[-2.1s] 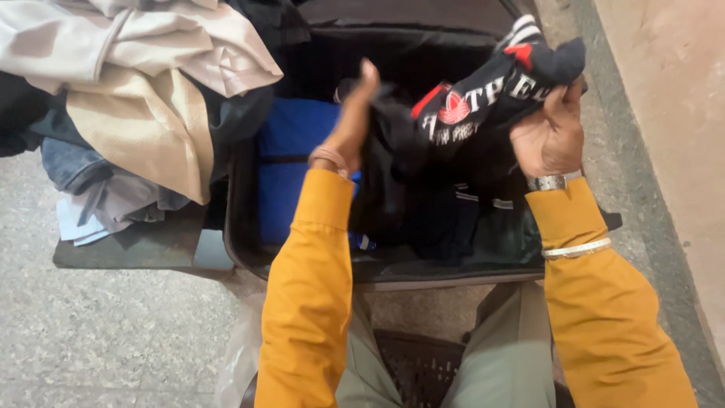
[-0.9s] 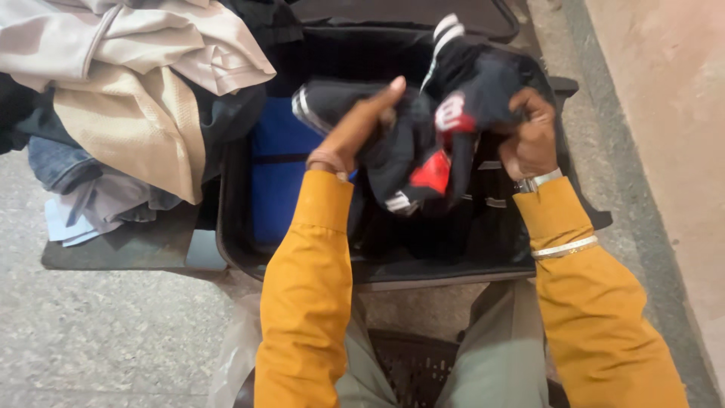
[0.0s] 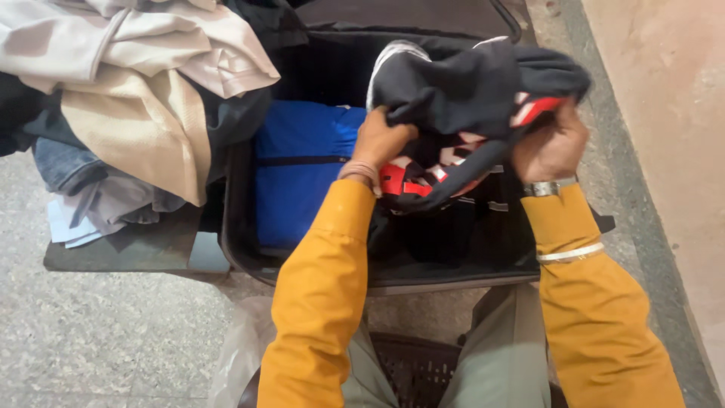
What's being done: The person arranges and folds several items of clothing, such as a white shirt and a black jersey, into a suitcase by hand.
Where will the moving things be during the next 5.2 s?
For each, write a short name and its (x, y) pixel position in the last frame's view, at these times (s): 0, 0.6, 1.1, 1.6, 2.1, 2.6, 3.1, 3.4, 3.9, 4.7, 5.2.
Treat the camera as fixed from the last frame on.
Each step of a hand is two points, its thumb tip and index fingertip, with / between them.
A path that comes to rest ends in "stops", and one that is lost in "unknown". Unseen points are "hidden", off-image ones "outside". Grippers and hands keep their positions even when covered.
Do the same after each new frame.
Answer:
black jersey with red and white print: (464, 119) (450, 145) (424, 139) (450, 143) (427, 145) (413, 119) (438, 158) (434, 186) (425, 175) (438, 185) (441, 177)
left hand: (418, 126)/(404, 104) (421, 117)/(416, 104) (391, 99)/(388, 67) (389, 106)/(392, 92) (362, 74)/(381, 62) (291, 81)/(317, 58) (382, 118)/(400, 106) (419, 134)/(424, 121) (359, 121)/(358, 112) (415, 150)/(407, 147) (437, 163)/(404, 146)
right hand: (572, 91)/(544, 72) (522, 103)/(513, 110) (486, 129)/(473, 128) (543, 104)/(507, 118) (455, 167)/(452, 154) (516, 125)/(525, 97) (526, 127)/(527, 105) (516, 111)/(506, 103) (489, 132)/(497, 98) (476, 137)/(489, 88) (480, 133)/(486, 97)

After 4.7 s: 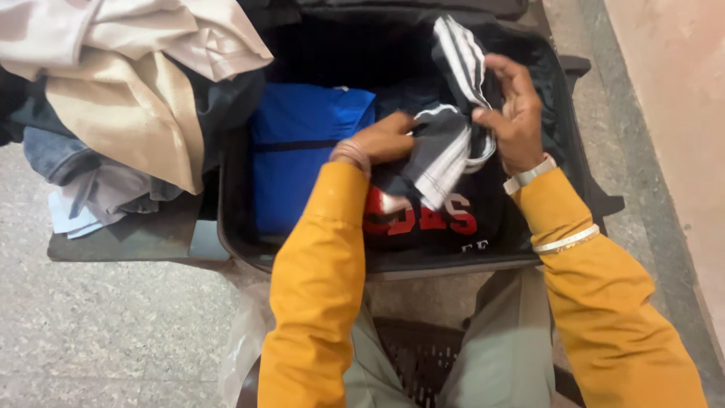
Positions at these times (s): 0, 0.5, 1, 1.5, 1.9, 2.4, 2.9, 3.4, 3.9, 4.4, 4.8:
black jersey with red and white print: (436, 170) (438, 162) (419, 144) (433, 137) (431, 114) (427, 117) (423, 127) (421, 128) (431, 128) (427, 125) (440, 87)
left hand: (412, 135)/(404, 132) (434, 148)/(401, 132) (427, 134)/(400, 114) (432, 125)/(422, 102) (405, 92)/(383, 67) (411, 90)/(383, 78) (397, 86)/(373, 54) (411, 109)/(387, 76) (411, 114)/(390, 79) (421, 146)/(394, 91) (406, 78)/(378, 45)
right hand: (472, 118)/(485, 65) (476, 114)/(482, 75) (494, 92)/(503, 102) (471, 127)/(485, 107) (494, 106)/(503, 96) (499, 94)/(491, 84) (475, 119)/(484, 92) (470, 170)/(458, 160) (429, 307)/(415, 294) (478, 136)/(501, 99) (508, 92)/(539, 49)

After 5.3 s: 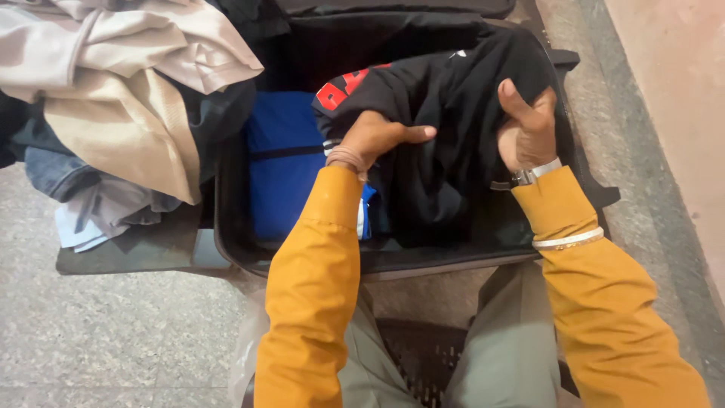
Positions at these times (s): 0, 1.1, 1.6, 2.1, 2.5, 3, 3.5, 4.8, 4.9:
black jersey with red and white print: (436, 125) (423, 124) (418, 97) (411, 96) (426, 84) (408, 98) (424, 101) (427, 94) (430, 94)
left hand: (433, 130)/(420, 104) (431, 141)/(412, 106) (418, 114)/(407, 102) (420, 93)/(415, 75) (444, 88)/(420, 45) (445, 112)/(438, 93) (393, 55)/(385, 86) (449, 92)/(442, 48) (451, 91)/(437, 62)
right hand: (488, 101)/(503, 79) (488, 105)/(494, 75) (467, 121)/(470, 93) (462, 116)/(459, 101) (466, 114)/(478, 84) (463, 112)/(466, 88) (488, 93)/(507, 67) (476, 102)/(475, 86) (492, 89)/(497, 56)

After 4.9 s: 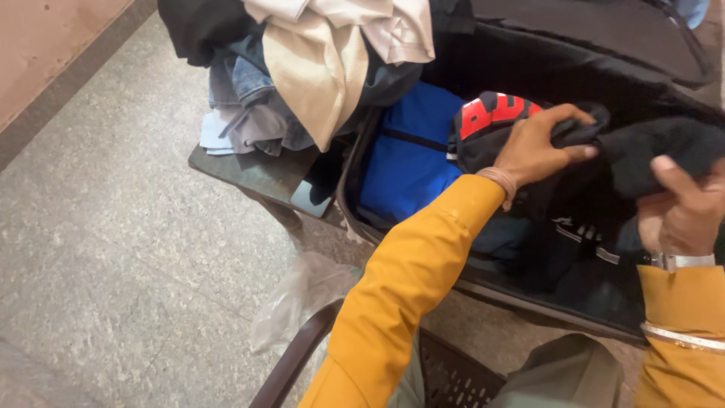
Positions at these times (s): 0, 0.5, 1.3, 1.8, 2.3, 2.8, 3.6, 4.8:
black jersey with red and white print: (572, 147) (563, 160) (584, 131) (562, 165) (597, 179) (570, 154) (610, 156) (605, 174)
left hand: (595, 152)/(590, 122) (592, 119)/(602, 133) (543, 85)/(551, 70) (545, 189)/(557, 148) (561, 197)/(592, 148) (575, 107)/(590, 77) (576, 184)/(587, 123) (568, 176)/(592, 72)
right hand: (645, 165)/(664, 137) (611, 176)/(622, 162) (639, 168)/(640, 161) (628, 163)/(618, 188) (690, 159)/(685, 140) (598, 186)/(603, 159) (640, 161)/(671, 134) (643, 174)/(662, 158)

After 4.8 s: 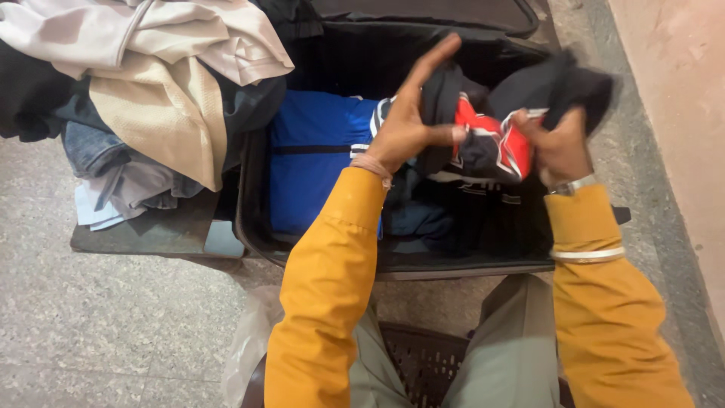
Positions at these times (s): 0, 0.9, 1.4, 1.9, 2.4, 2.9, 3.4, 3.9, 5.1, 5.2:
black jersey with red and white print: (493, 125) (465, 131) (476, 131) (475, 124) (478, 128) (485, 130) (472, 125) (466, 160) (452, 157) (455, 157)
left hand: (460, 137)/(448, 37) (423, 104)/(376, 16) (431, 112)/(368, 35) (429, 111)/(375, 37) (425, 125)/(384, 58) (419, 112)/(410, 77) (425, 103)/(435, 88) (432, 105)/(422, 110) (457, 171)/(455, 141) (457, 159)/(454, 132)
right hand: (524, 114)/(535, 94) (522, 122)/(522, 101) (547, 112)/(545, 97) (539, 134)/(549, 89) (537, 127)/(552, 77) (522, 135)/(525, 104) (494, 163)/(491, 134) (499, 157)/(498, 149) (475, 164)/(480, 139) (473, 157)/(483, 130)

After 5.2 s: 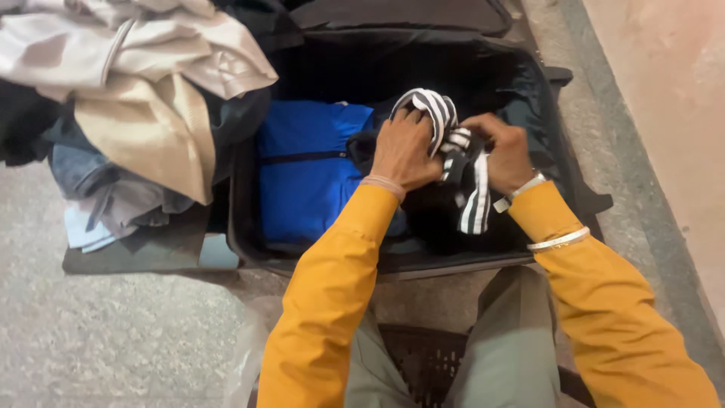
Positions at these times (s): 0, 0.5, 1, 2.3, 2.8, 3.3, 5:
black jersey with red and white print: (436, 153) (456, 94) (429, 180) (431, 124) (426, 161) (408, 116) hidden
left hand: (438, 155)/(434, 129) (424, 35)/(402, 14) (386, 149)/(381, 126) (425, 89)/(410, 74) (419, 169)/(411, 129) (394, 92)/(375, 55) unknown
right hand: (454, 152)/(462, 125) (470, 129)/(473, 103) (469, 180)/(461, 155) (455, 142)/(451, 109) (469, 153)/(457, 109) (449, 153)/(446, 115) outside

